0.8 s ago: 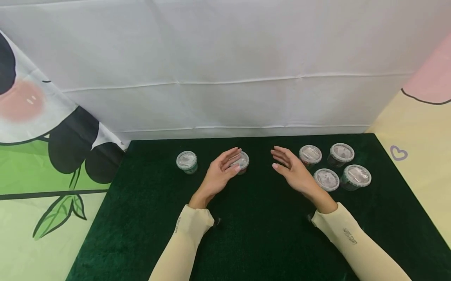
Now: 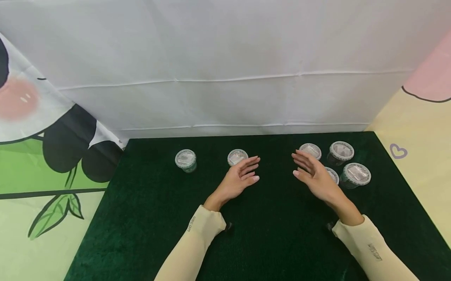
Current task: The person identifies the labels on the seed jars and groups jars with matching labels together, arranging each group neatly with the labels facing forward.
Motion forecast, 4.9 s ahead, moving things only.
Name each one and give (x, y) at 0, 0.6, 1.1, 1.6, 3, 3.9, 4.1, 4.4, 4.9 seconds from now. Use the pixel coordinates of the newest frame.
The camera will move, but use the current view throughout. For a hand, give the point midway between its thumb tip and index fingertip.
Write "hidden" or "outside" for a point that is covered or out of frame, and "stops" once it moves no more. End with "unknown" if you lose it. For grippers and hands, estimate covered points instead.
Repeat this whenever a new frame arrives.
seed jar with purple label: (330, 179) (330, 179) (330, 179) (330, 179) (324, 180) (321, 179) (317, 178) (308, 177) (294, 178)
left hand: (251, 166) (260, 170) (269, 173) (278, 174) (307, 178) (306, 177) (301, 175) (293, 175) (281, 172)
right hand: (288, 160) (304, 167) (318, 171) (327, 175) (324, 180) (320, 177) (315, 176) (307, 174) (294, 175)

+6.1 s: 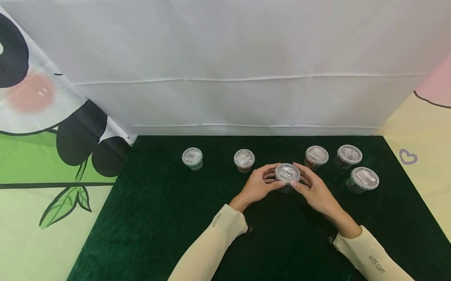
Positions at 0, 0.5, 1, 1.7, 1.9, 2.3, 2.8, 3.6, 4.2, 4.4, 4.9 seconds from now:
seed jar with purple label: (287, 177) (286, 177) (285, 178) (283, 179) (282, 178) (282, 178) (282, 179) (281, 178) (281, 179) (280, 179) (276, 183)
left hand: (275, 173) (274, 173) (273, 174) (271, 172) (271, 172) (271, 172) (270, 171) (268, 170) (269, 171) (269, 172) (265, 174)
right hand: (286, 173) (285, 173) (284, 173) (283, 171) (282, 171) (283, 171) (282, 170) (282, 169) (281, 170) (280, 170) (274, 173)

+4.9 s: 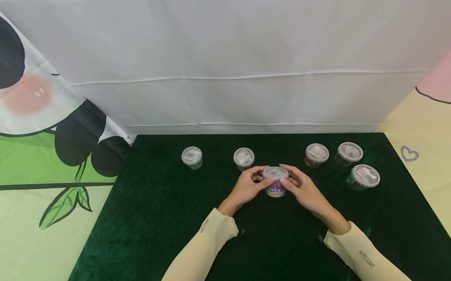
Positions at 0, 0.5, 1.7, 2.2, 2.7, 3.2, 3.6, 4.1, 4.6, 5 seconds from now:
seed jar with purple label: (276, 181) (262, 185) (212, 192) (194, 198) (184, 206) (180, 210) stops
left hand: (265, 172) (251, 177) (199, 188) (181, 195) (172, 206) (169, 210) (171, 209) (173, 203) (178, 193) (190, 194)
right hand: (274, 171) (261, 174) (210, 185) (192, 192) (181, 202) (176, 208) (177, 208) (179, 205) (191, 198) (207, 191)

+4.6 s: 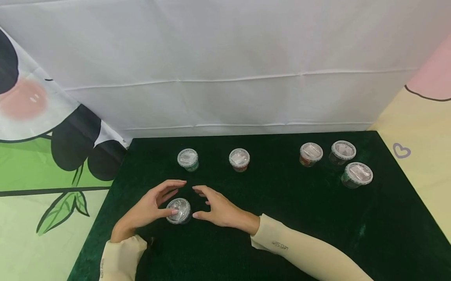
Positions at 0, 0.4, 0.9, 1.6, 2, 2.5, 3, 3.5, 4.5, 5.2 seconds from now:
left hand: (175, 195) (187, 195) (211, 198) (237, 195) (246, 194) (258, 192) (273, 192) (282, 187) (307, 182) (319, 181)
right hand: (188, 200) (203, 192) (236, 179) (269, 173) (283, 172) (299, 171) (317, 172) (339, 170) (363, 172) (358, 175)

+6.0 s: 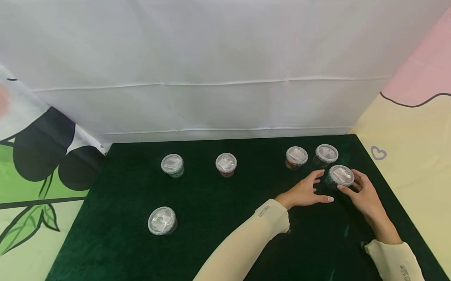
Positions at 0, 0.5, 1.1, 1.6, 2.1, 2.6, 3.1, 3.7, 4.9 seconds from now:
seed jar with teal label: (340, 177) (339, 177) (334, 177) (317, 179) (298, 182) (283, 183) (272, 184) (264, 185) (255, 190)
left hand: (320, 183) (324, 181) (317, 178) (300, 173) (285, 176) (271, 177) (261, 178) (254, 178) (244, 181)
right hand: (337, 177) (337, 176) (331, 175) (314, 176) (296, 178) (282, 177) (271, 177) (265, 176) (255, 180)

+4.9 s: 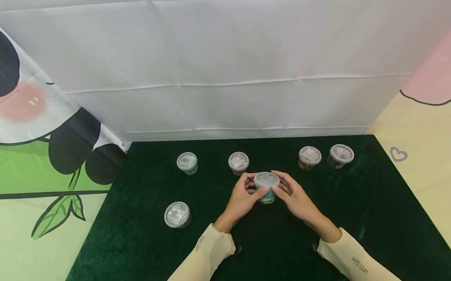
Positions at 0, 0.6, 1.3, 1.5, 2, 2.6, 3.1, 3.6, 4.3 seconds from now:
seed jar with teal label: (266, 187) (267, 187) (265, 188) (265, 188) (265, 189) (262, 190) (240, 182) (214, 172) (209, 162)
left hand: (256, 180) (254, 179) (253, 179) (253, 178) (251, 179) (249, 181) (227, 174) (202, 168) (197, 159)
right hand: (266, 178) (266, 178) (265, 178) (265, 177) (265, 177) (261, 180) (240, 172) (212, 164) (206, 157)

